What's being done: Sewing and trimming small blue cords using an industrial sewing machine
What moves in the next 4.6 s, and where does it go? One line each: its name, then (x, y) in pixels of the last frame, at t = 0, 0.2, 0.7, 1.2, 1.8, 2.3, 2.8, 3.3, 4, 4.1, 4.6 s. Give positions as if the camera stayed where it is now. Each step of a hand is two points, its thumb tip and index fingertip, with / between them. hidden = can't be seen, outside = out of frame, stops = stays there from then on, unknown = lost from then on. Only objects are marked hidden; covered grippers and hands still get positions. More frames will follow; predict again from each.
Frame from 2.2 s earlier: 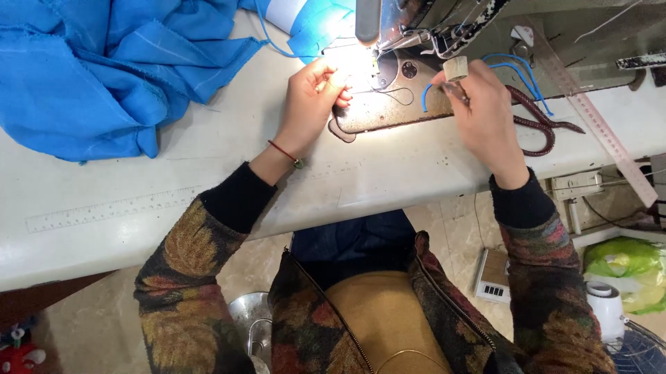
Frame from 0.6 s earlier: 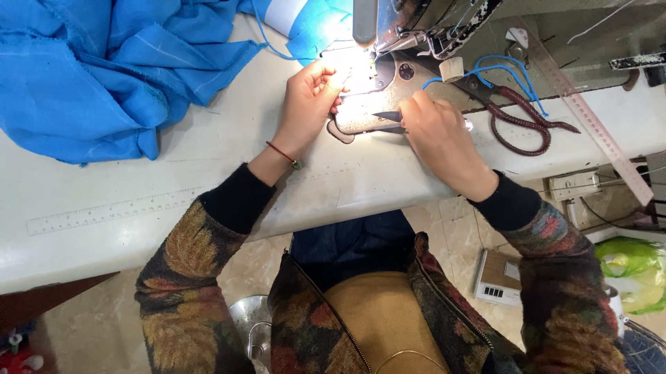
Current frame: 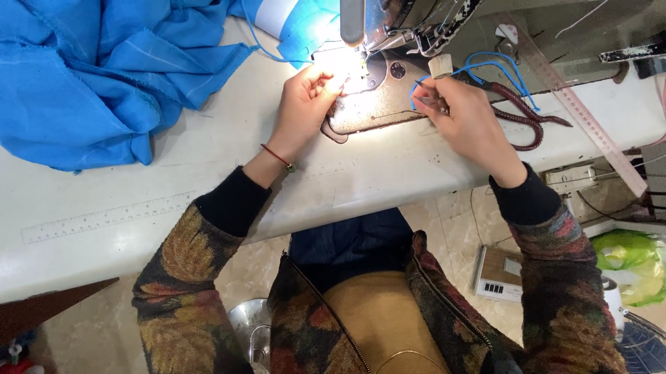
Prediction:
metal thread snips: (437, 105) (420, 108) (443, 103) (411, 113) (562, 76) (584, 72) (611, 56) (635, 41) (490, 104) (497, 107) (425, 139)
long thin blue cord: (277, 58) (276, 58) (276, 58) (276, 58) (281, 58) (280, 58) (280, 57) (281, 61) (340, 109) (346, 113) (364, 116)
left hand: (341, 84)/(334, 84) (342, 83)/(335, 84) (340, 85)/(333, 84) (340, 84)/(334, 83) (338, 87)/(335, 81) (338, 86)/(334, 82) (337, 81)/(334, 81) (340, 86)/(338, 76) (382, 127)/(401, 155) (389, 143)/(391, 162) (384, 138)/(386, 151)
right hand: (417, 103)/(423, 106) (407, 116)/(429, 120) (429, 105)/(434, 105) (410, 113)/(420, 119) (521, 66)/(526, 79) (556, 57)/(561, 64) unknown

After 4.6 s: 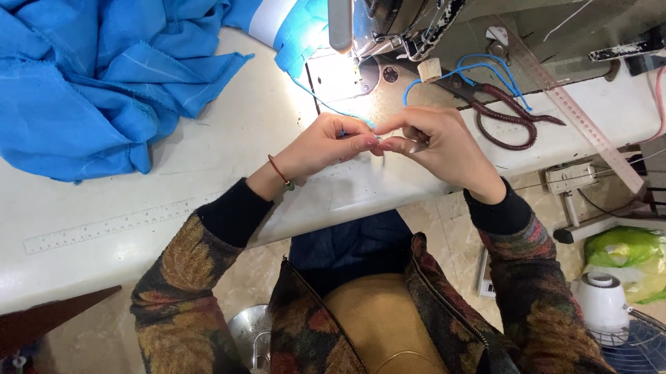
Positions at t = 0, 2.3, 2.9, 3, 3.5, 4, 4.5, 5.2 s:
metal thread snips: (416, 140) hidden (386, 111) (385, 113) (391, 106) (383, 115) (378, 121) (391, 111)
long thin blue cord: (356, 119) (372, 117) (367, 120) (367, 121) (362, 114) (361, 112) (359, 116) (360, 117)
left hand: (377, 140)/(379, 153) (355, 99)/(358, 104) (349, 101)/(356, 109) (349, 102)/(355, 109) (347, 99)/(350, 101) (352, 102)/(353, 105) (350, 101)/(347, 113) (348, 99)/(339, 105)
right hand: (384, 139)/(375, 131) (419, 167)/(408, 144) (360, 97)/(363, 93) (359, 97)/(362, 95) (364, 93)/(370, 92) (363, 97)/(367, 96) (365, 99)/(381, 106) (364, 96)/(369, 95)

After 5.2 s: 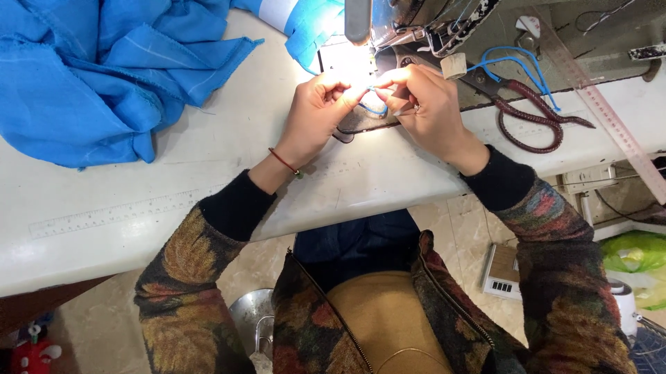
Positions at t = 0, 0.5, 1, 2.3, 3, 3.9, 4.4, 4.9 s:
metal thread snips: (408, 106) (406, 105) (411, 95) (381, 91) (380, 91) (380, 91) (383, 89) (400, 98)
long thin blue cord: (375, 111) (374, 110) (364, 90) (360, 102) (360, 103) (361, 106) (361, 99) (365, 99)
left hand: (363, 92)/(352, 97) (365, 92)/(355, 96) (348, 83)/(335, 92) (350, 83)/(343, 97) (353, 83)/(341, 97) (354, 85)/(336, 101) (353, 84)/(329, 101) (363, 91)/(356, 98)
right hand: (380, 89)/(386, 88) (378, 88)/(378, 86) (385, 93)/(389, 97) (374, 93)/(398, 104) (373, 94)/(393, 106) (375, 94)/(397, 106) (373, 92)/(387, 101) (378, 90)/(375, 79)

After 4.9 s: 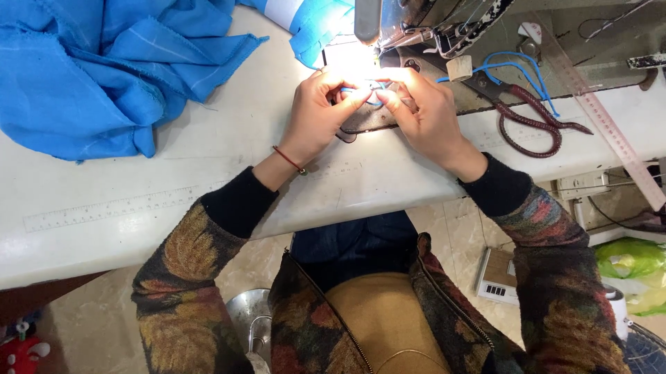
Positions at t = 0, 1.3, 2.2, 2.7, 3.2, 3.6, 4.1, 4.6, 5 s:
metal thread snips: (404, 100) (380, 88) (395, 96) (404, 101) (403, 104) (405, 108) (406, 107) (404, 108) (390, 120)
right hand: (382, 92)/(379, 80) (375, 95)/(393, 97) (387, 90)/(394, 94) (378, 94)/(381, 90) (381, 95)/(385, 92) (384, 92)/(389, 95) (384, 92)/(391, 89) (382, 89)/(386, 94) (381, 95)/(394, 108)

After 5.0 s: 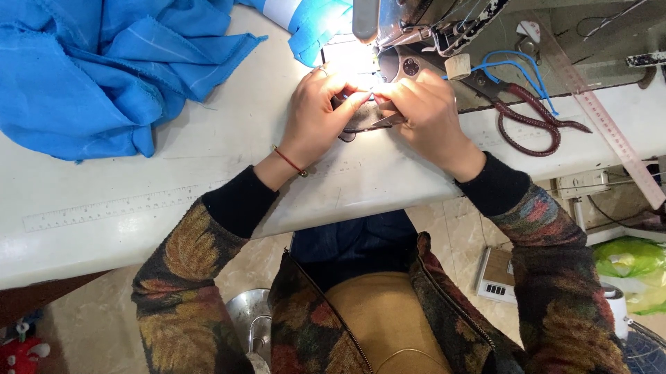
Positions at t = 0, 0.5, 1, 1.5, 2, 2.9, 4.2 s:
metal thread snips: (389, 119) (405, 101) (404, 104) (408, 103) (405, 105) (406, 106) (406, 90)
long thin blue cord: (370, 97) (372, 98) (371, 107) (370, 116) stops
right hand: (380, 94)/(393, 107) (380, 92)/(386, 82) (383, 99)/(396, 102) (384, 90)/(385, 87) (384, 91)/(390, 95) (380, 93)/(383, 89) (388, 89)/(401, 73)

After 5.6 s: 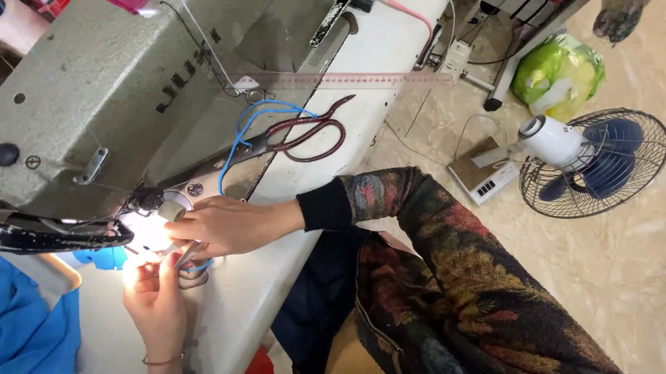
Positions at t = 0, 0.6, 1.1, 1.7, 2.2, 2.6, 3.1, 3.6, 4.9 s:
metal thread snips: (188, 255) (270, 180) (334, 120) (332, 121) (332, 124) (332, 123) (343, 118) (389, 152) (402, 128)
long thin blue cord: (198, 268) (237, 220) (312, 169) (315, 169) (316, 169) (316, 170) (310, 169) (315, 168) (343, 188)
left hand: (171, 255)/(164, 251) (218, 184)/(223, 186) (315, 124)/(313, 126) (320, 123)/(323, 128) (317, 123)/(319, 129) (319, 124)/(322, 128) (322, 126)/(321, 140) (319, 120)/(322, 129) (330, 138)/(337, 125)
right hand: (180, 261)/(181, 237) (233, 166)/(231, 156) (326, 133)/(336, 123) (326, 130)/(338, 124) (325, 134)/(338, 126) (328, 130)/(337, 128) (326, 140)/(343, 117) (371, 140)/(371, 133) (383, 116)/(383, 119)

